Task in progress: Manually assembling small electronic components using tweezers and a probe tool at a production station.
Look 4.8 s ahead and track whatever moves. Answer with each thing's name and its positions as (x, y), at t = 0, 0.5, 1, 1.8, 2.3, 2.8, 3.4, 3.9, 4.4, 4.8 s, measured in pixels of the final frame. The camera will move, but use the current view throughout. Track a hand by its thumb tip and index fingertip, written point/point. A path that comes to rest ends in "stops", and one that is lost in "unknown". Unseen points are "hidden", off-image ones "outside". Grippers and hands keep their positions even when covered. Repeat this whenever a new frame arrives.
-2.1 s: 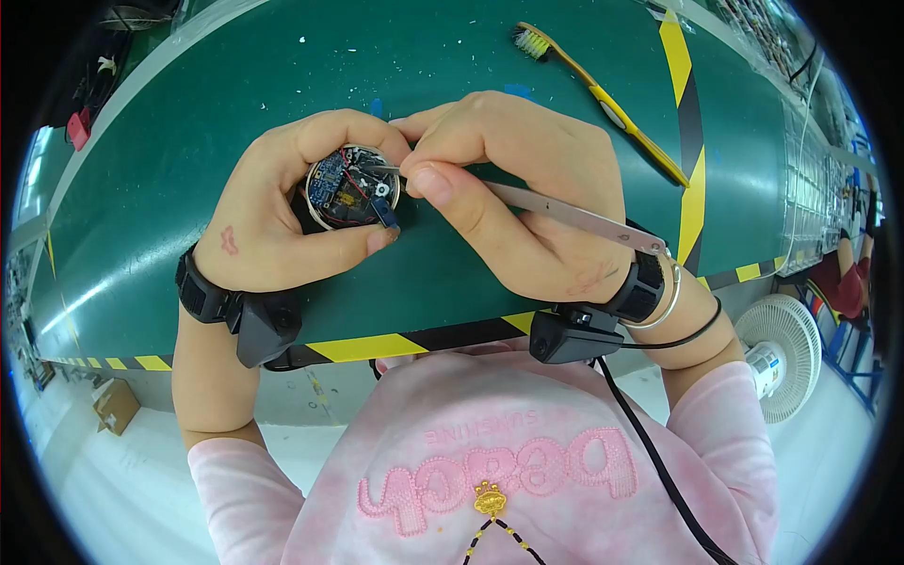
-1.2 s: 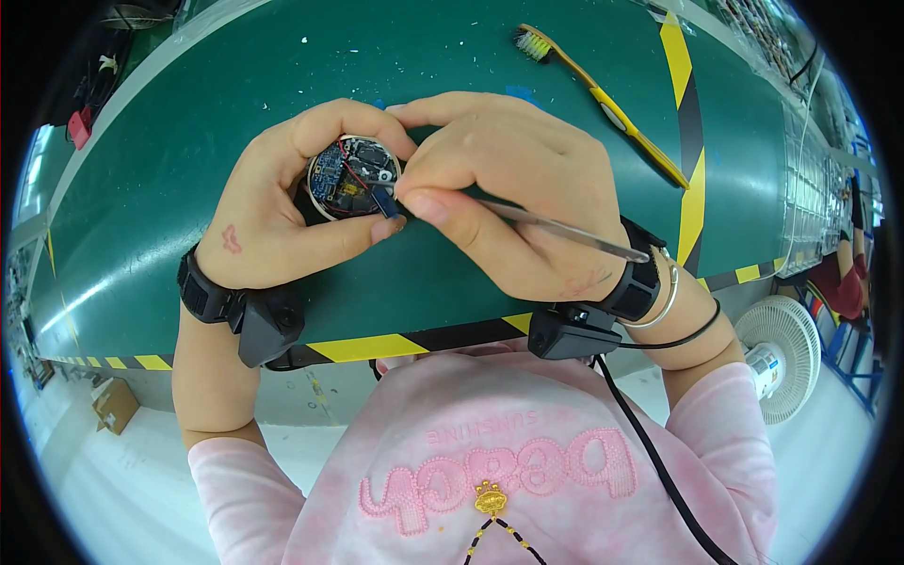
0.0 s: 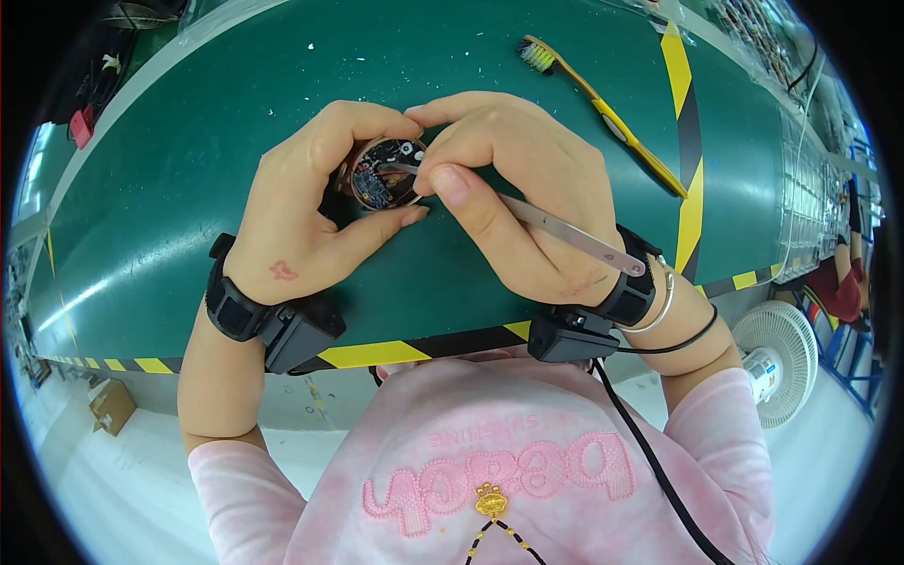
metal tweezers: (520, 210) (516, 219) (505, 227) (569, 154) (554, 74) (554, 131) (523, 131) (521, 142) (534, 134) (532, 136)
left hand: (410, 211)/(407, 137) (413, 193)/(399, 134) (407, 198)/(387, 130) (407, 199)/(380, 123) (413, 196)/(378, 123) (422, 200)/(390, 130) (420, 198)/(399, 138) (420, 200)/(399, 144) (418, 204)/(399, 144) (420, 206)/(390, 135)
right hand: (444, 170)/(443, 170) (437, 180)/(436, 180) (438, 181)/(440, 185) (484, 129)/(466, 109) (549, 77)/(549, 28) (465, 138)/(454, 120) (429, 148)/(427, 146) (425, 153)/(425, 153) (437, 140)/(439, 144) (442, 136)/(440, 133)

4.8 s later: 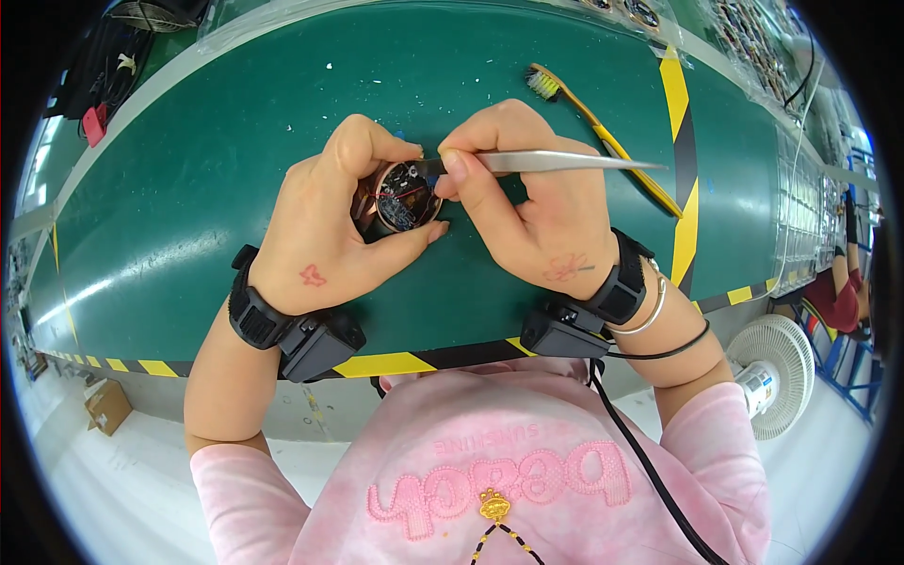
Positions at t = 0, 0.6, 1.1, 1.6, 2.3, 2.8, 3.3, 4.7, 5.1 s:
open rose-gold watch case with circuit board: (404, 196) (400, 198) (399, 197) (397, 195) (391, 189) (380, 183) (382, 190) (382, 196) (384, 198)
metal tweezers: (537, 161) (537, 151) (544, 149) (533, 207) (534, 211) (506, 226) (506, 226) (506, 249) (505, 247)
right hand: (454, 160)/(452, 156) (453, 162)/(447, 159) (451, 158)/(449, 149) (445, 184)/(438, 173) (447, 183)/(430, 172) (437, 185)/(425, 175) (440, 190)/(427, 176) (438, 191)/(425, 189) (439, 187)/(431, 184)

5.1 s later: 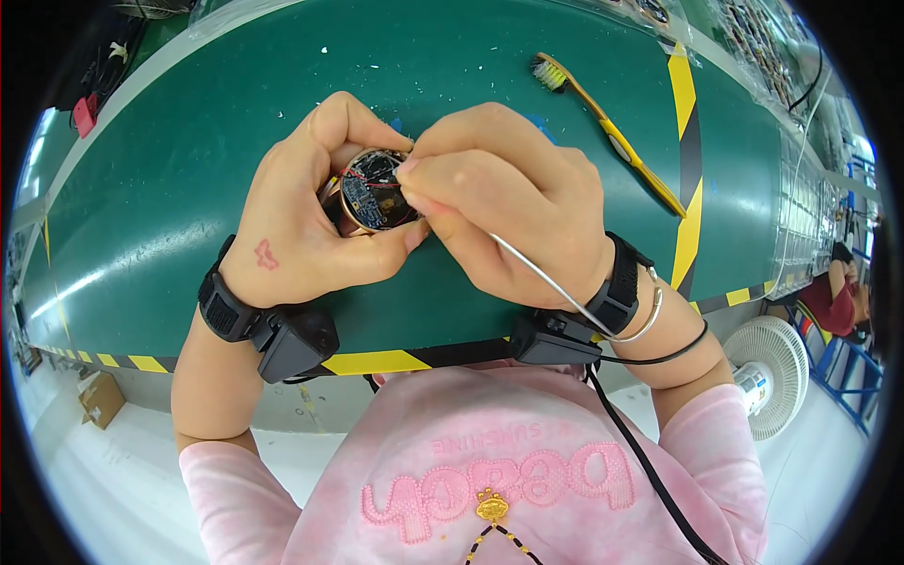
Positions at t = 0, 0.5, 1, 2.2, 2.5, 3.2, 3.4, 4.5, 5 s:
open rose-gold watch case with circuit board: (379, 191) (380, 184) (381, 182) (371, 222) stops
metal tweezers: (506, 246) (559, 106) (582, 96) (548, 156) (547, 169) (552, 193) (554, 194) (547, 243) (556, 225)
left hand: (412, 229)/(390, 150) (404, 231)/(393, 137) (403, 229)/(410, 142) (397, 276)/(407, 214) (396, 280)/(403, 220) (394, 281)/(399, 218) (393, 282)/(398, 220) (398, 275)/(401, 213) (398, 276)/(397, 210)
right hand: (437, 180)/(429, 178) (562, 75)/(541, 45) (543, 93)/(529, 53) (438, 181)/(427, 180) (445, 191)/(434, 190) (450, 211)/(441, 200) (451, 214)/(445, 207) (441, 229)/(441, 213) (450, 221)/(447, 210)

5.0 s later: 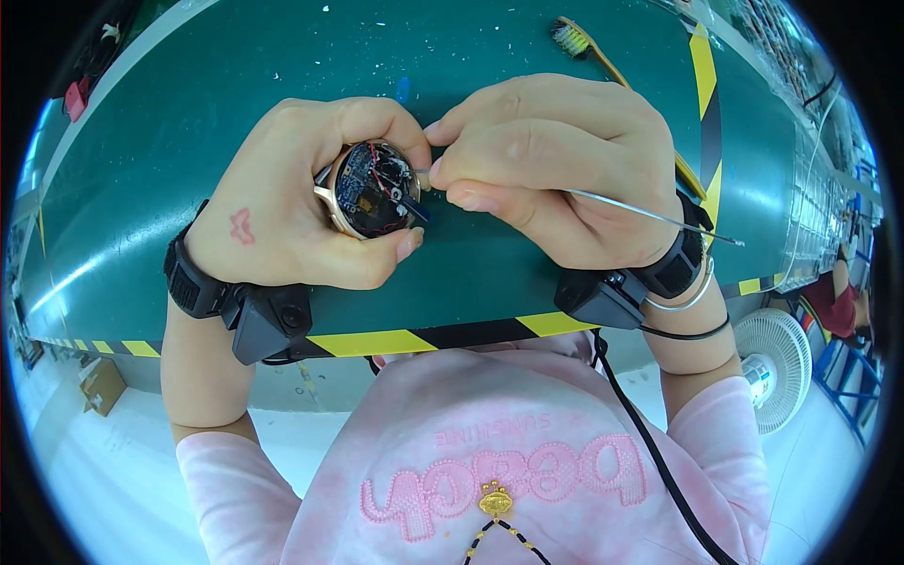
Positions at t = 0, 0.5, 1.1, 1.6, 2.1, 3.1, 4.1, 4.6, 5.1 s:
open rose-gold watch case with circuit board: (374, 189) (371, 193) (375, 191) (371, 181) (364, 175) (348, 172) (378, 96) (326, 94) (286, 96)
metal tweezers: (579, 194) (577, 169) (570, 152) (580, 207) (578, 191) (561, 180) (494, 124) (434, 184) (434, 184)
yellow toothbrush: (621, 85) (621, 85) (621, 85) (621, 85) (621, 85) (621, 85) (621, 85) (693, 133) (678, 151)
left hand: (399, 247)/(399, 174) (396, 246)/(404, 175) (400, 242)/(406, 170) (402, 233)/(403, 164) (393, 241)/(398, 154) (377, 246)/(401, 141) (406, 149)/(411, 53) (302, 92)/(339, 25) (257, 113)/(290, 69)
right hand: (459, 185)/(456, 172) (459, 174)/(456, 164) (461, 163)/(455, 162) (463, 175)/(465, 159) (465, 171)/(461, 156) (417, 176)/(431, 160) (515, 99)/(475, 79) (673, 130)/(664, 107) (708, 184)/(711, 163)

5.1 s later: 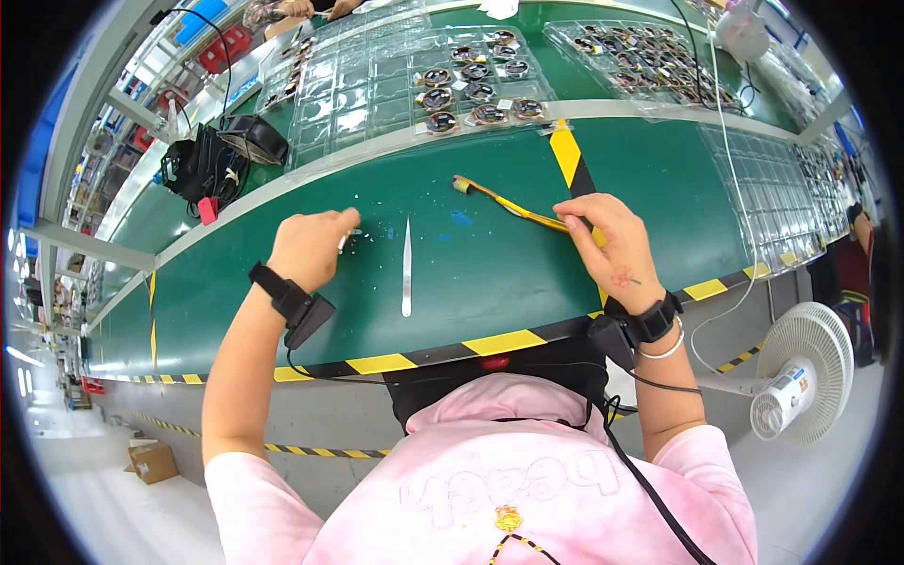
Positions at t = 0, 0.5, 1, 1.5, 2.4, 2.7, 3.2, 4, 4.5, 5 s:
open rose-gold watch case with circuit board: (347, 237) (386, 234) (414, 248) (411, 255) (405, 247) (397, 246) (397, 246) (395, 246) (399, 245) (387, 251)
yellow toothbrush: (523, 213) (506, 215) (472, 255) (512, 230) (474, 248) (493, 231) (476, 242) (450, 257) (494, 218) (553, 199)
left hand: (334, 244)/(348, 224) (402, 255)/(391, 208) (423, 269)/(419, 223) (421, 278)/(417, 235) (414, 271)/(407, 228) (411, 269)/(402, 227) (409, 264)/(400, 224) (405, 268)/(404, 226) (408, 268)/(404, 225) (398, 277)/(393, 224)
right hand: (571, 223)/(563, 209) (538, 240)/(538, 228) (504, 260)/(504, 252) (527, 263)/(524, 252) (502, 260)/(500, 251) (516, 247)/(515, 239) (507, 254)/(505, 245) (485, 269)/(480, 259) (513, 249)/(509, 240) (579, 221)/(576, 212)

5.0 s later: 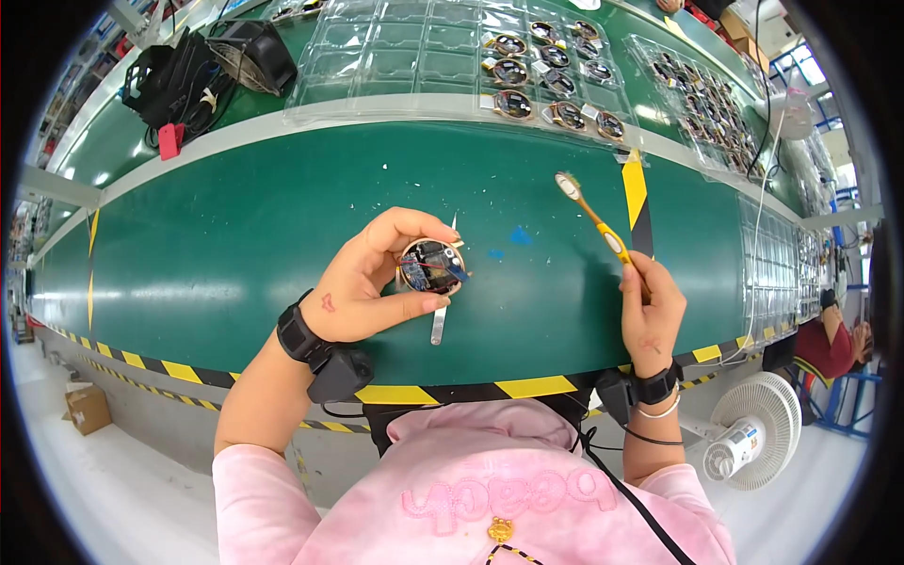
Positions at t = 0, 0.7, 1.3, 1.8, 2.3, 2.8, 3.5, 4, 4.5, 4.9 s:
open rose-gold watch case with circuit board: (431, 268) (431, 316) (431, 278) (438, 253) (437, 287) (424, 296) (369, 220) (381, 232) (420, 285) (431, 299)
metal tweezers: (444, 297) (444, 297) (444, 297) (444, 297) (444, 297) (444, 297) (447, 287) (475, 262) (505, 235) (568, 225)
yellow toothbrush: (607, 234) (630, 223) (522, 282) (580, 252) (649, 238) (658, 238) (649, 244) stops
left hand: (440, 304)/(449, 234) (432, 372)/(453, 278) (442, 329)/(453, 247) (448, 293)/(448, 226) (443, 338)/(455, 254) (428, 350)/(440, 262) (386, 249)/(391, 188) (390, 255)/(414, 208) (428, 325)/(453, 273) (436, 350)/(464, 293)
right hand: (630, 268)/(628, 256) (642, 248)/(641, 241) (551, 288)/(556, 291) (592, 284)/(596, 287) (668, 260)/(668, 266) (671, 263)/(672, 264) (462, 297)/(445, 285) (477, 263)/(479, 258) (472, 241)/(460, 241) (552, 221)/(519, 237)

